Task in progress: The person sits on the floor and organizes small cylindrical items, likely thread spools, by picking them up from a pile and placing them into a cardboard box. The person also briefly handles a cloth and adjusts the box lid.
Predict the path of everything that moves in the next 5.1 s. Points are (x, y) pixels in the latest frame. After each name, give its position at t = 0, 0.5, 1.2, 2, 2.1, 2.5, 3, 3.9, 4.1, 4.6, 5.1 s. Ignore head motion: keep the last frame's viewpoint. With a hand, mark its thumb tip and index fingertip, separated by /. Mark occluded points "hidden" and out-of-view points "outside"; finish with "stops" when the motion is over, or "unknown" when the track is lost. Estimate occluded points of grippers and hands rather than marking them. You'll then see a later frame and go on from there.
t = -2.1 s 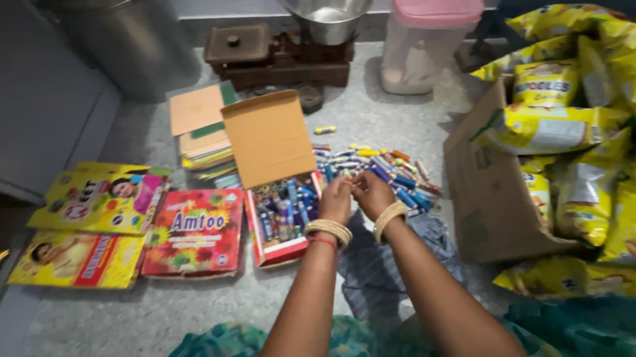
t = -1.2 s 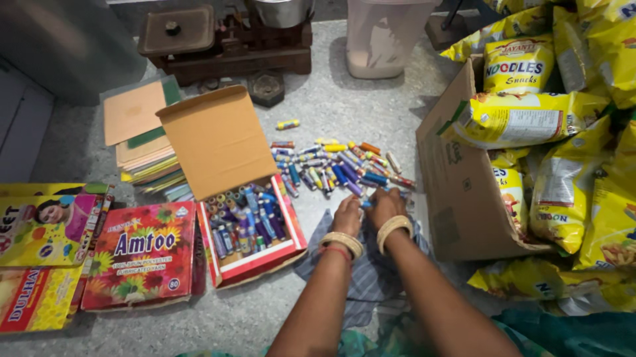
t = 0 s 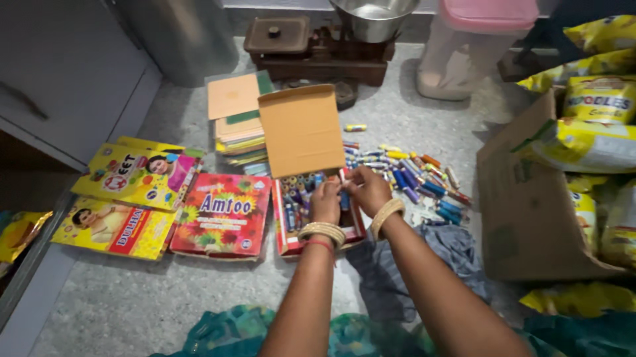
light blue thread spool: (345, 183) (337, 196) hidden hidden hidden hidden hidden hidden hidden hidden hidden
dark teal thread spool: hidden hidden hidden (414, 191) (403, 183) (338, 184) (335, 197) hidden hidden hidden hidden
teal thread spool: hidden hidden hidden hidden hidden (447, 217) (447, 217) (447, 217) (444, 217) (435, 218) (395, 189)
left hand: (332, 182)/(340, 182) (331, 192)/(339, 201) (419, 205)/(424, 199) (407, 195)/(412, 196) (395, 188)/(402, 187) (327, 185)/(334, 191) (329, 194)/(333, 201) (378, 183)/(383, 181) (414, 194)/(420, 196) (422, 216)/(422, 214) (387, 188)/(387, 182)
right hand: (345, 185)/(349, 178) (340, 198)/(341, 194) (423, 200)/(427, 197) (412, 195)/(418, 186) (401, 188)/(407, 178) (337, 191)/(342, 178) (335, 202)/(338, 195) (383, 189)/(383, 185) (422, 196)/(426, 191) (434, 226)/(440, 215) (391, 193)/(399, 185)

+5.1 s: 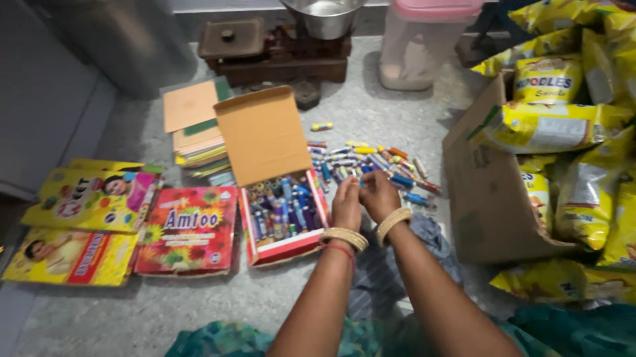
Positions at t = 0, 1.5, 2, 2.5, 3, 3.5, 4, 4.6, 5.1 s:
teal thread spool: (361, 183) (274, 212) hidden hidden hidden hidden hidden hidden hidden
bright blue thread spool: (417, 199) (417, 199) (417, 199) (403, 198) (390, 196) (333, 179) (301, 207) hidden hidden
left hand: (354, 183)/(354, 177) (265, 203)/(273, 202) (289, 183)/(290, 177) (387, 186)/(388, 184) (382, 195)/(383, 193) (324, 181)/(328, 174) (294, 199)/(298, 204) (304, 192)/(312, 191) (350, 187)/(355, 189)
right hand: (358, 187)/(365, 179) (270, 222)/(273, 208) (289, 194)/(292, 186) (405, 186)/(409, 179) (386, 198)/(394, 193) (331, 187)/(336, 173) (294, 212)/(300, 205) (332, 192)/(332, 189) (361, 186)/(364, 182)

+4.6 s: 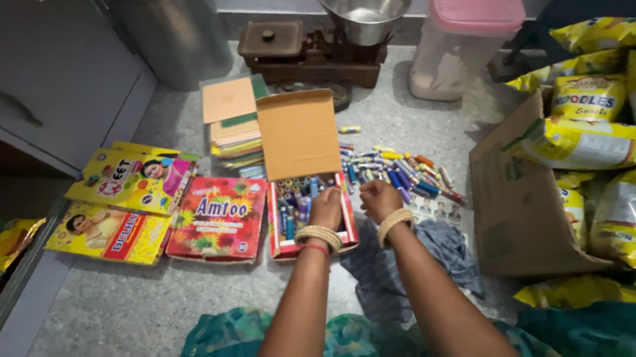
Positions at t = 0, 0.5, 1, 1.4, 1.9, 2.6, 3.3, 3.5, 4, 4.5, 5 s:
dark thread spool: hidden hidden (385, 180) (384, 179) (327, 186) hidden hidden hidden hidden hidden hidden
royal blue thread spool: hidden hidden hidden hidden hidden hidden hidden (397, 174) (395, 178) (394, 177) (349, 174)
left hand: (336, 191)/(343, 191) (381, 191)/(385, 194) (379, 184)/(380, 184) (379, 184)/(378, 178) (317, 182)/(319, 185) (285, 197)/(287, 200) (391, 188)/(385, 179) (406, 187)/(399, 182) (392, 183)/(387, 177) (392, 186)/(392, 181) (340, 181)/(341, 172)
right hand: (362, 194)/(362, 191) (390, 191)/(394, 188) (386, 185)/(388, 173) (382, 185)/(386, 174) (327, 191)/(327, 178) (282, 220)/(287, 205) (384, 185)/(383, 178) (405, 183)/(408, 176) (400, 189)/(405, 179) (397, 186)/(404, 179) (345, 182)/(351, 168)

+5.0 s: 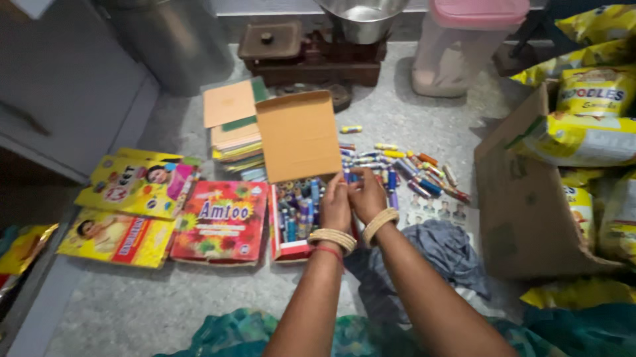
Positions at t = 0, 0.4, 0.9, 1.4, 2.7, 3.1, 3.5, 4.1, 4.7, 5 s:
royal blue thread spool: (351, 178) (311, 211) (312, 211) hidden hidden hidden hidden hidden hidden hidden
blue thread spool: (392, 179) (392, 179) (392, 179) hidden (354, 178) (336, 205) hidden hidden hidden hidden
lavender thread spool: (394, 200) (394, 200) (394, 200) (394, 200) (394, 200) (394, 200) (394, 200) (395, 198) (397, 195) (369, 181)
left hand: (342, 185)/(343, 176) (304, 201)/(305, 200) (304, 201)/(309, 199) (382, 187)/(386, 181) (343, 180)/(346, 182) (332, 201)/(334, 204) (332, 203)/(331, 213) (387, 193)/(387, 187) (397, 197)/(397, 197) (367, 186)/(367, 180)
right hand: (347, 186)/(353, 172) (303, 216)/(310, 203) (304, 218)/(308, 206) (382, 188)/(386, 181) (354, 188)/(361, 174) (332, 212)/(335, 201) (335, 210)/(337, 208) (391, 194)/(393, 187) (395, 199)/(398, 192) (367, 188)/(371, 179)

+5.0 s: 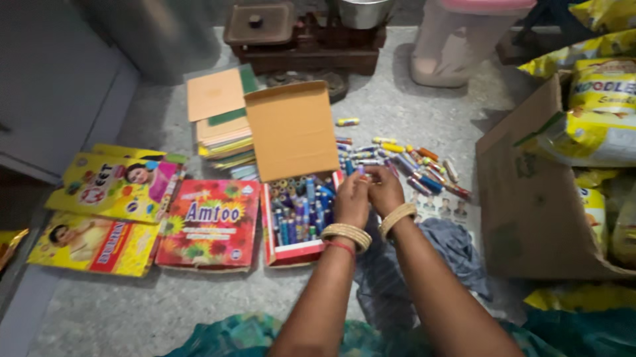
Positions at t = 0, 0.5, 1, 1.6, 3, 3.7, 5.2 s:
lavender thread spool: (364, 175) (309, 187) hidden hidden hidden hidden hidden
navy thread spool: (418, 185) (418, 185) (418, 185) (419, 182) (324, 197) hidden hidden
left hand: (363, 180)/(362, 174) (302, 187)/(305, 184) (319, 182)/(316, 175) (414, 194)/(410, 187) (312, 190)/(314, 188) (342, 186)/(343, 183) (393, 183)/(384, 176)
right hand: (362, 182)/(366, 172) (310, 191)/(311, 178) (319, 187)/(321, 177) (420, 188)/(419, 176) (322, 204)/(324, 191) (341, 195)/(345, 191) (390, 185)/(393, 184)

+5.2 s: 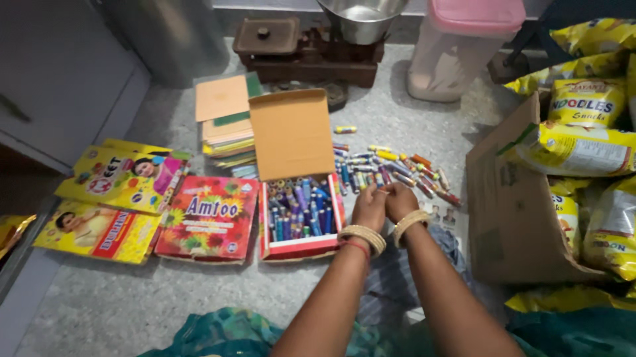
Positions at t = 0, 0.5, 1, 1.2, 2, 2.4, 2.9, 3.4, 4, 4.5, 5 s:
teal blue thread spool: hidden (322, 195) (298, 203) (303, 205) hidden hidden hidden hidden hidden hidden hidden
maroon thread spool: hidden hidden hidden hidden hidden hidden (417, 191) (389, 193) (326, 208) hidden hidden
left hand: (383, 187)/(375, 182) (312, 193)/(319, 196) (292, 197)/(301, 198) (294, 201)/(298, 199) (395, 190)/(395, 186) (400, 191)/(397, 197) (396, 195)/(391, 192) (381, 191)/(379, 185) (321, 201)/(312, 199) (365, 188)/(366, 185) (411, 192)/(412, 198)
right hand: (381, 191)/(384, 191) (321, 202)/(330, 190) (301, 210)/(308, 195) (300, 215)/(307, 200) (394, 188)/(398, 178) (418, 189)/(424, 175) (414, 198)/(425, 189) (382, 193)/(390, 198) (318, 216)/(323, 202) (369, 190)/(375, 178) (423, 187)/(445, 171)

